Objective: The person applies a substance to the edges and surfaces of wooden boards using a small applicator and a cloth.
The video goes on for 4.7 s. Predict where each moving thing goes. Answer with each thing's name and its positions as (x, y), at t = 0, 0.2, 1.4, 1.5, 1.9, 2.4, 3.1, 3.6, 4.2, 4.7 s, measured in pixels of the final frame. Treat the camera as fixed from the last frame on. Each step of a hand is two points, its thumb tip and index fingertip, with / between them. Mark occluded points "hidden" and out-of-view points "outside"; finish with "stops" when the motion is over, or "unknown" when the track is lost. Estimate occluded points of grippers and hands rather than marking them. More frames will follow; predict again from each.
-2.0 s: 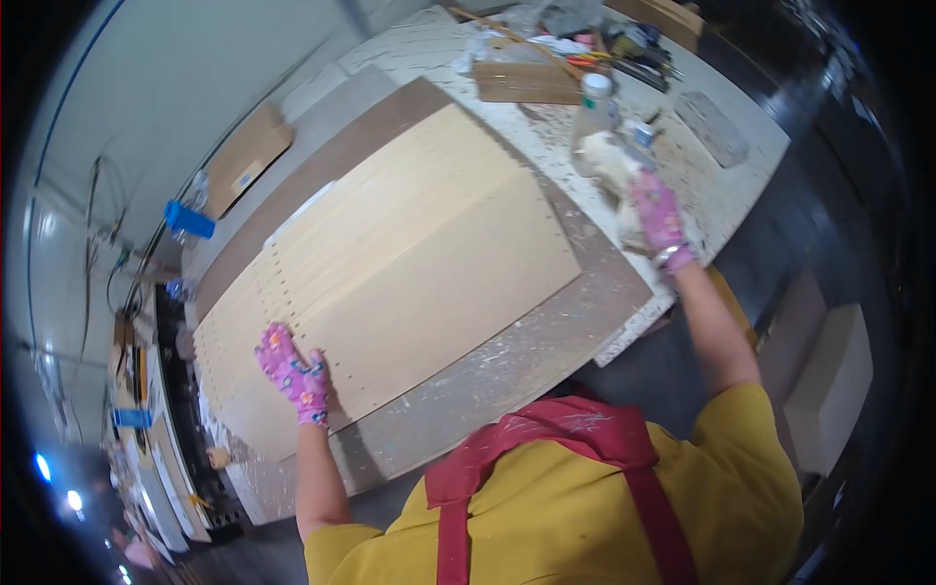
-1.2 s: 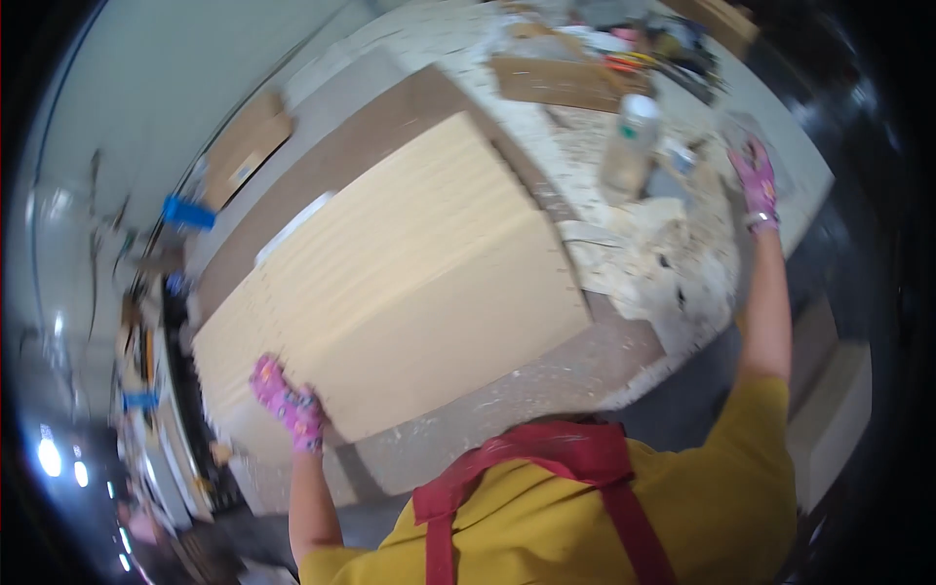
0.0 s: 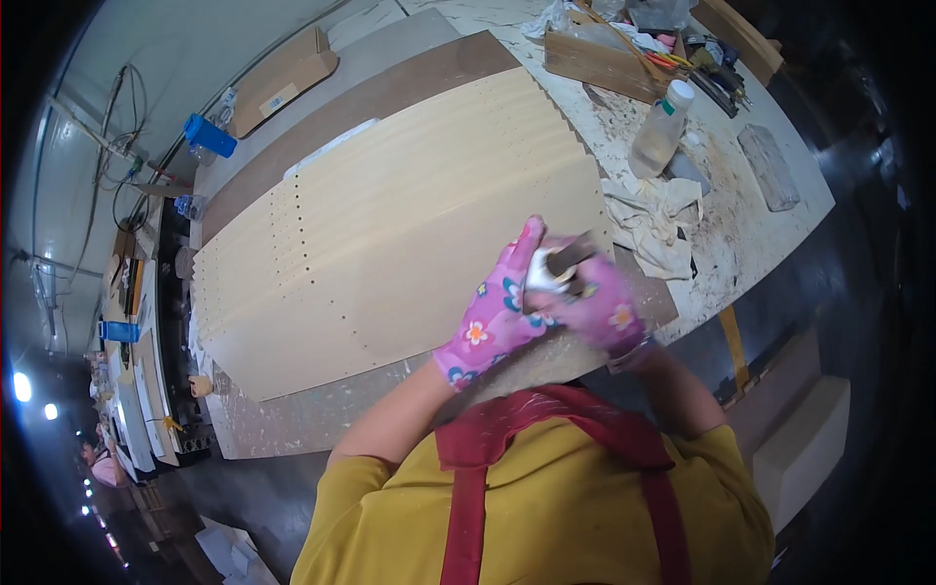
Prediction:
small white putty jar: (547, 272) (521, 292) (470, 328) (474, 327) (494, 278) (374, 219) (374, 235) stops
small metal putty scraper: (572, 254) (516, 298) (423, 357) (448, 349) (520, 276) (610, 122) (582, 118) (581, 122) (590, 101) (586, 114)
left hand: (570, 310)/(537, 227) (526, 326)/(499, 252) (444, 356)/(443, 300) (444, 351)/(456, 297) (490, 314)/(481, 239) (403, 211)/(370, 162) (401, 220)/(369, 173) unknown
right hand: (535, 296)/(544, 256) (504, 342)/(513, 286) (452, 355)/(461, 342) (466, 351)/(473, 339) (560, 277)/(535, 280) (623, 125)/(614, 126) (600, 119)/(590, 121) (597, 120)/(593, 122) (593, 112)/(590, 105) (598, 125)/(588, 121)

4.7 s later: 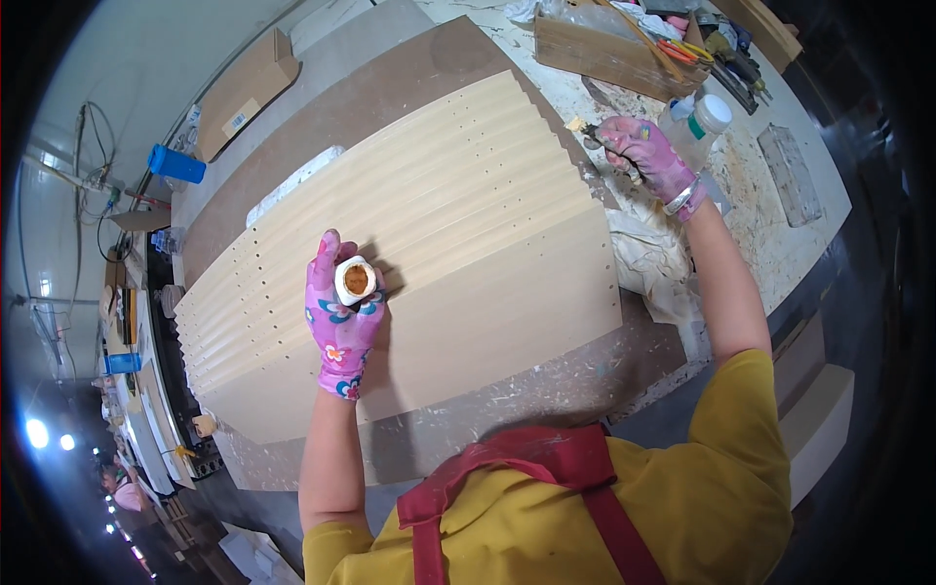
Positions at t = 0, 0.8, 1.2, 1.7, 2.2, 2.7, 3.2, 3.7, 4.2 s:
small metal putty scraper: (591, 130) (576, 137) (578, 131) (589, 154) (584, 164) (589, 143) (572, 137) (581, 138) (577, 118)
right hand: (605, 140)/(592, 134) (587, 147)/(574, 136) (583, 143)/(574, 137) (599, 155)/(585, 148) (593, 154)/(579, 159) (600, 146)/(590, 133) (583, 142)/(575, 130) (591, 151)/(584, 137) (588, 124)/(580, 114)

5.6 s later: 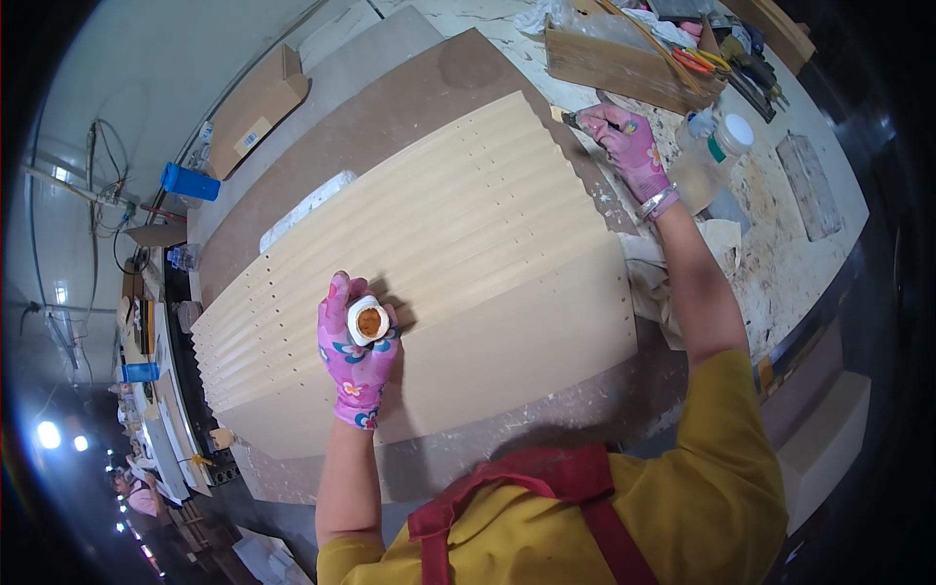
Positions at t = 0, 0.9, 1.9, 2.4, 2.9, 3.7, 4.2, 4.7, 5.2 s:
small metal putty scraper: (573, 120) (563, 109) (546, 111) (551, 94) (561, 133) (569, 114) (543, 107) (536, 111) (563, 137)
right hand: (587, 121)/(578, 117) (572, 117)/(567, 113) (555, 105)/(554, 106) (559, 99)/(556, 99) (572, 137)/(565, 136) (580, 119)/(573, 118) (558, 109)/(555, 106) (548, 108)/(543, 107) (576, 141)/(571, 138)

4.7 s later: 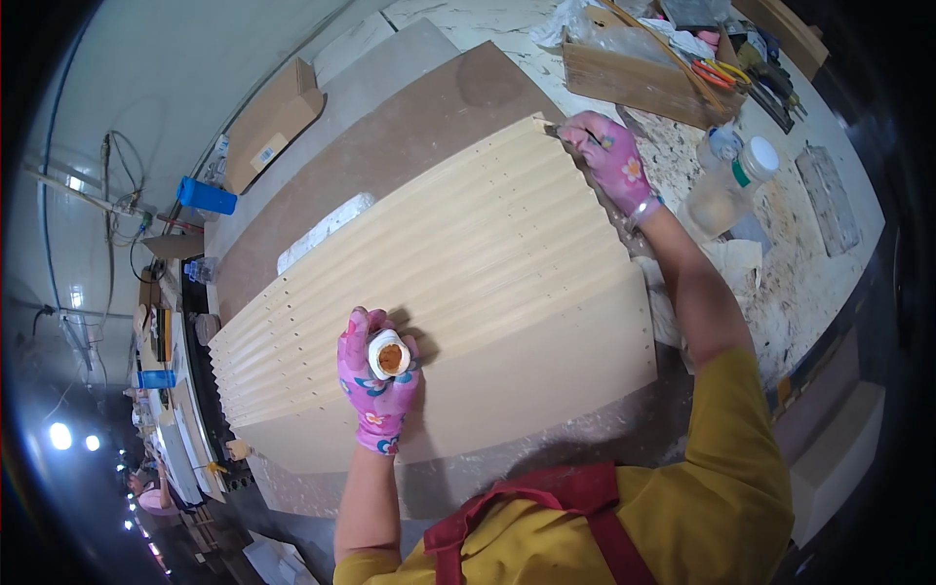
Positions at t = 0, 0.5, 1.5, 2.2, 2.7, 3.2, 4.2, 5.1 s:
small white putty jar: (388, 355) (385, 355) (372, 351) (403, 351) (312, 451) (306, 440) (283, 464) (282, 467)
small metal putty scraper: (556, 132) (584, 158) (590, 156) (613, 238) (412, 371) (344, 373) (217, 328) (218, 320)
left hand: (401, 344)/(357, 309) (405, 342)/(355, 308) (397, 342)/(345, 307) (423, 359)/(373, 317) (326, 450)/(296, 428) (314, 441)/(288, 424) (292, 458)/(263, 443) (287, 449)/(265, 446)
right hand: (568, 128)/(563, 127) (597, 163)/(592, 159) (614, 177)/(605, 168) (620, 233)/(614, 227) (409, 372)/(415, 367) (339, 375)/(348, 371) (211, 323)/(219, 326) (215, 322)/(217, 314)

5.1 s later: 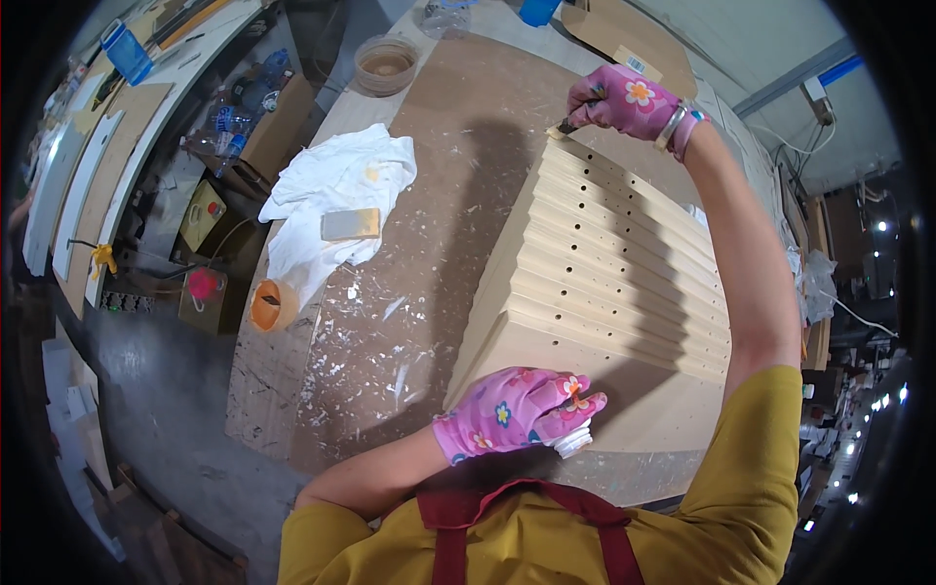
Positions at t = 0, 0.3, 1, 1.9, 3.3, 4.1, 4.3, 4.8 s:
small white putty jar: (570, 436) (571, 433) (571, 438) (572, 439) (573, 439) (564, 435) (562, 424) (556, 412)
small metal putty scraper: (570, 124) (594, 111) (589, 125) (580, 111) (584, 134) (620, 121) (686, 203) (687, 364)
left hand: (569, 405)/(603, 398) (563, 403)/(602, 396) (565, 401)/(600, 398) (567, 393)/(608, 395) (565, 402)/(599, 399) (557, 408)/(585, 399) (557, 410)/(585, 390) (559, 413)/(579, 373)
right hand: (574, 122)/(577, 119) (600, 112)/(599, 107) (599, 128)/(588, 131) (602, 111)/(589, 116) (586, 133)/(584, 141) (629, 122)/(620, 126) (697, 208)/(681, 210) (697, 368)/(679, 364)

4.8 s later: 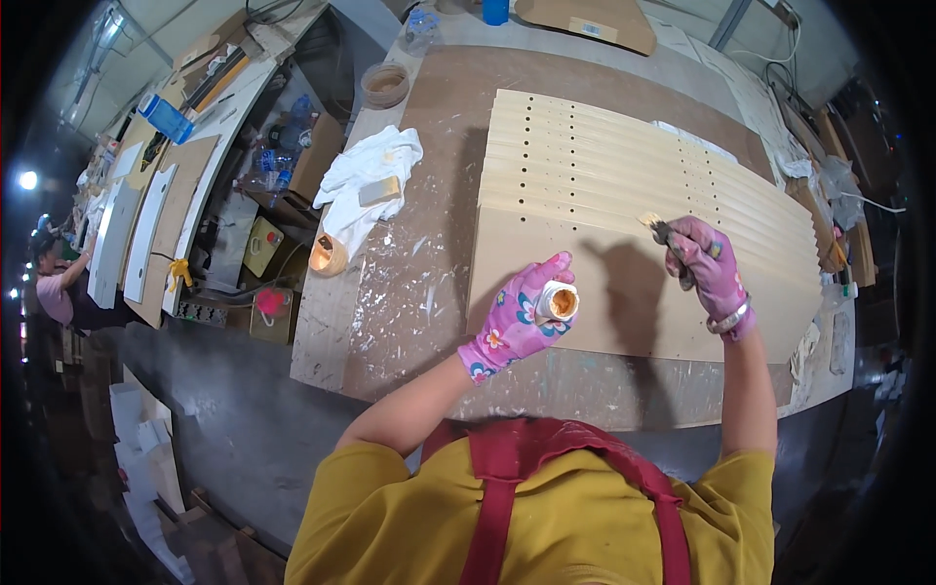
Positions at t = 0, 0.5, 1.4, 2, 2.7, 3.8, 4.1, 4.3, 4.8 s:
small white putty jar: (557, 301) (546, 302) (548, 312) (550, 301) (550, 302) (545, 292) (597, 328) (620, 333) (727, 367)
small metal putty scraper: (663, 233) (538, 120) (517, 120) (522, 164) (503, 164) (606, 255) (632, 328) (675, 341) (762, 354)
left hand: (565, 308)/(563, 256) (555, 311)/(549, 259) (555, 319)/(549, 265) (556, 309)/(551, 259) (558, 310)/(551, 259) (559, 312)/(549, 259) (596, 343)/(603, 290) (624, 358)/(632, 303) (733, 384)/(734, 331)
right hand: (670, 231)/(659, 237) (542, 122)/(545, 130) (521, 117)/(523, 118) (531, 165)/(533, 172) (514, 166)/(517, 165) (624, 258)/(623, 257) (655, 336)/(652, 327) (686, 350)/(687, 336) (763, 371)/(764, 339)

